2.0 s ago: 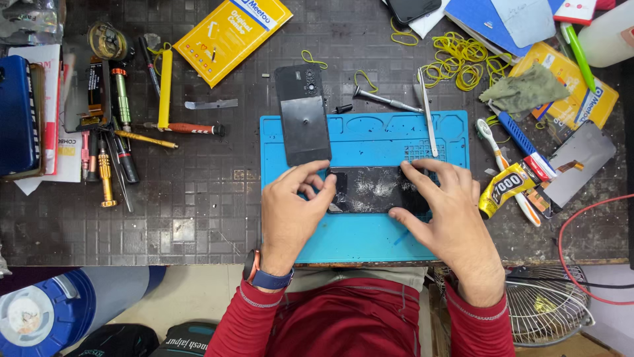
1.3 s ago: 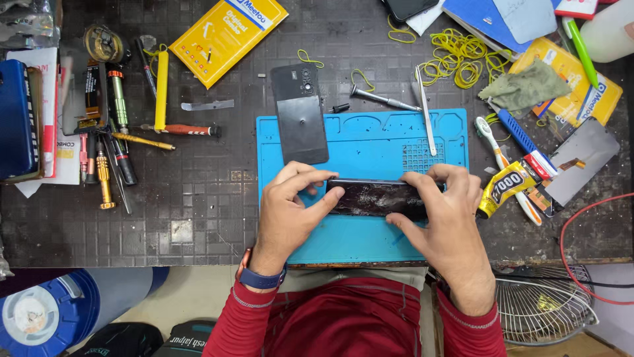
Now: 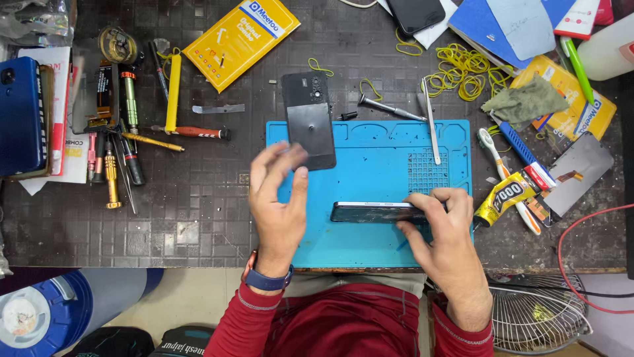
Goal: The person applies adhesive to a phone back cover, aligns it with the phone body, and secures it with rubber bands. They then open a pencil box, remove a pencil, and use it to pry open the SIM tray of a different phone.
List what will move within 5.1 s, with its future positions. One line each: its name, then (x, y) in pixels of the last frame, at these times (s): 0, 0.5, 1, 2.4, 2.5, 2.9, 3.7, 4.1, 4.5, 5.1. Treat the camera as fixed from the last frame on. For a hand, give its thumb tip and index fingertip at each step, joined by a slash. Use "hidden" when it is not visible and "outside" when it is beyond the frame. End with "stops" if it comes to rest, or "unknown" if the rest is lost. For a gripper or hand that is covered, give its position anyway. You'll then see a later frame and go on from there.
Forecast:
black phone back cover: (308, 121) (308, 121) (308, 121) (308, 121) (308, 121) (299, 115) (311, 106) (333, 110) (394, 193) (384, 212)
yellow adhesive tube: (509, 193) (509, 193) (509, 193) (509, 193) (509, 193) (492, 188) (518, 253) (506, 258) (507, 289) (390, 257)
left hand: (305, 170)/(300, 153) (357, 218)/(355, 200) (338, 231)/(335, 218) (303, 172)/(294, 164) (309, 171)/(292, 159) (334, 145)/(274, 122) (321, 126)/(281, 107) (321, 137)/(332, 118) (360, 173)/(408, 191) (359, 193)/(388, 223)
right hand: (402, 226)/(411, 196) (402, 227)/(408, 198) (394, 223)/(395, 222) (379, 240)/(395, 217) (447, 225)/(479, 211) (479, 213)/(519, 198) (509, 235)/(501, 224) (493, 239)/(479, 223) (489, 267)/(482, 240) (392, 245)/(383, 229)

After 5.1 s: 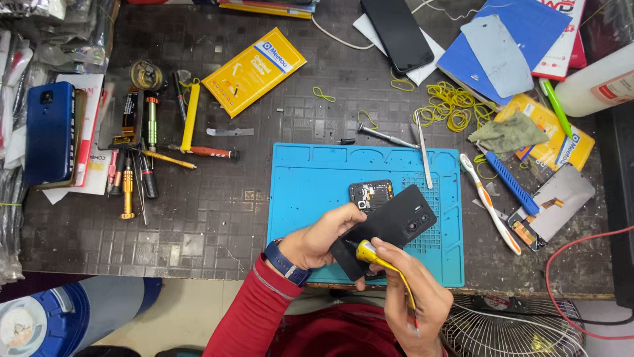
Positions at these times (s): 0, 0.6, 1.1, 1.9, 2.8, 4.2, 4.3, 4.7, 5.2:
black phone back cover: (383, 232) (386, 233) (385, 234) (388, 237) (387, 243) stops
yellow adhesive tube: (388, 270) (381, 270) (381, 268) (383, 270) (404, 263) (450, 246) (451, 247) (448, 247) (490, 265)
left hand: (361, 214)/(388, 243) (361, 216)/(388, 235) (366, 213)/(390, 241) (366, 219)/(394, 241) (369, 221)/(395, 249) (369, 229)/(395, 255) (369, 228)/(393, 257) (371, 226)/(395, 253) (371, 227)/(399, 251)
right hand: (390, 262)/(382, 245) (384, 261)/(379, 245) (381, 265)/(376, 250) (393, 264)/(388, 249) (414, 256)/(410, 240) (456, 241)/(453, 230) (456, 243)/(453, 230) (462, 241)/(459, 223) (477, 250)/(479, 234)

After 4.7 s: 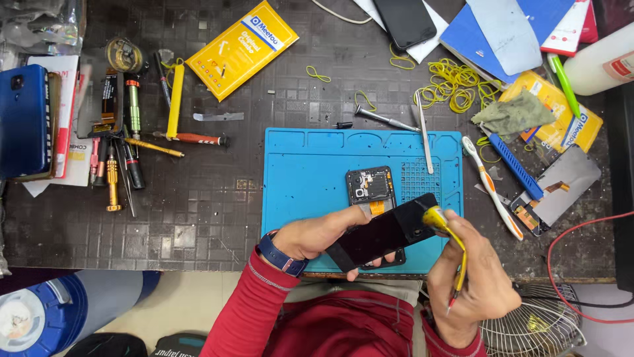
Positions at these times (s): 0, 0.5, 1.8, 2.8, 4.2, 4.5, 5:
black phone back cover: (384, 232) (387, 232) (384, 224) (374, 196) (356, 185) stops
yellow adhesive tube: (452, 236) (494, 254) (534, 288) (491, 263) (419, 259) (396, 246) (382, 243)
left hand: (369, 211)/(394, 239) (369, 213)/(398, 237) (369, 205)/(400, 232) (347, 178)/(396, 198) (332, 166)/(386, 177) (336, 169)/(384, 179) (340, 172)/(387, 184)
right hand: (466, 229)/(463, 211) (480, 237)/(483, 220) (581, 267)/(517, 275) (510, 250)/(471, 247) (419, 245)/(392, 233) (395, 235)/(377, 225) (378, 231)/(361, 223)

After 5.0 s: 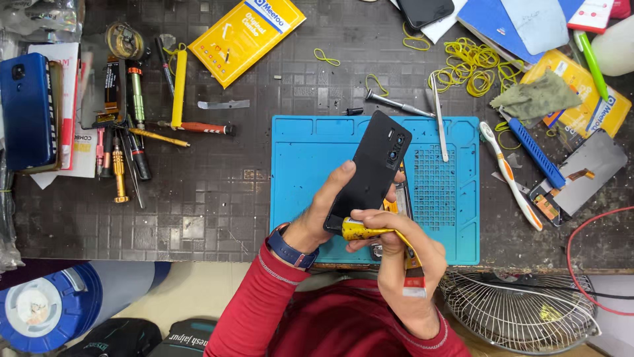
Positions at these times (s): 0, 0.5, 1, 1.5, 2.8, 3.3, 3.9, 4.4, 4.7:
black phone back cover: (368, 175) (369, 173) (368, 174) (367, 174) (370, 175) (374, 181) (378, 190) (380, 197) (381, 199)
yellow adhesive tube: (390, 236) (390, 242) (397, 246) (398, 249) (420, 244) (425, 236) (436, 232) (447, 229) (456, 224)
left hand: (346, 160)/(397, 173) (348, 159)/(396, 171) (351, 161)/(396, 173) (350, 159)/(394, 172) (353, 156)/(400, 170) (358, 163)/(402, 178) (362, 171)/(404, 190) (369, 174)/(408, 204) (369, 177)/(405, 211)
right hand: (386, 224)/(369, 214) (393, 229)/(376, 221) (399, 235)/(384, 227) (399, 237)/(387, 228) (424, 232)/(415, 224) (431, 225)/(423, 218) (442, 221)/(435, 213) (452, 218)/(445, 208) (462, 215)/(452, 206)

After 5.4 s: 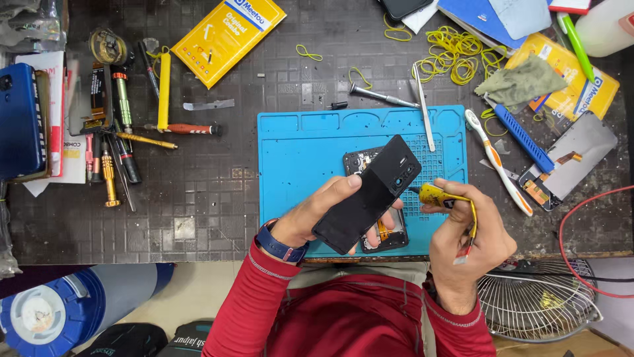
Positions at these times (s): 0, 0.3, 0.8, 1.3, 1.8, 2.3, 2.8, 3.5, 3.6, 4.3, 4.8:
black phone back cover: (368, 194) (369, 197) (371, 199) (374, 204) (376, 209) (379, 212) (379, 214) (379, 211) (378, 210) (377, 205) (378, 204)
yellow adhesive tube: (456, 201) (464, 195) (471, 189) (473, 185) (472, 182) (473, 180) (473, 178) (474, 183) (475, 184) (477, 187) (470, 192)
left hand: (356, 175)/(396, 204) (357, 177)/(398, 205) (362, 184)/(398, 208) (368, 194)/(399, 213) (373, 204)/(400, 218) (379, 212)/(400, 222) (378, 217)/(403, 224) (377, 214)/(402, 217) (378, 213)/(401, 216) (372, 208)/(401, 213) (373, 208)/(403, 209)
right hand: (459, 190)/(453, 181) (469, 183)/(459, 178) (478, 177)/(468, 174) (481, 173)/(470, 172) (480, 171)/(469, 168) (485, 165)/(473, 161) (484, 162)/(473, 160) (485, 171)/(475, 168) (485, 170)/(475, 167) (488, 177)/(476, 172) (480, 180)/(469, 176)

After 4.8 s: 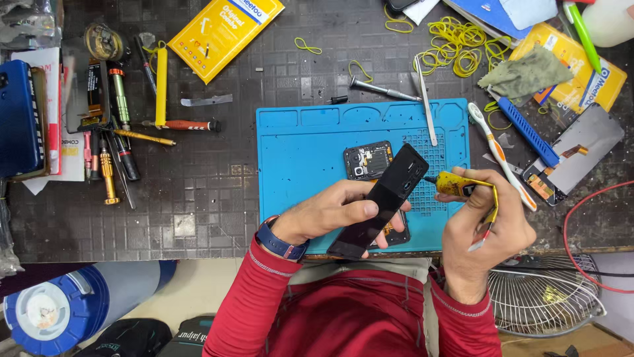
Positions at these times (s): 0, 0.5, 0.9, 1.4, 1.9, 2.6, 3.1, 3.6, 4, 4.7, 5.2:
black phone back cover: (378, 201) (377, 196) (377, 193) (376, 186) (369, 175) (370, 180) (373, 183) (383, 193) (389, 203) (391, 212) (374, 201)
yellow adhesive tube: (474, 188) (453, 201) (445, 212) (425, 231) (423, 242) (417, 247) (416, 247) (426, 227) (435, 216) (457, 193) (572, 199)
left hand: (373, 206)/(404, 205) (374, 197)/(403, 199) (373, 194)/(402, 197) (371, 188)/(400, 184) (360, 178)/(393, 167) (368, 190)/(392, 163) (372, 203)/(392, 163) (376, 233)/(403, 174) (379, 249)/(410, 187) (378, 261)/(414, 200) (346, 228)/(403, 193)
right hand: (484, 177)/(472, 172) (459, 186)/(453, 181) (449, 199)/(443, 192) (431, 217)/(422, 210) (429, 228)/(419, 222) (422, 231)/(411, 226) (420, 231)/(411, 225) (434, 209)/(423, 203) (442, 198)/(432, 194) (472, 177)/(458, 173) (588, 194)/(567, 170)

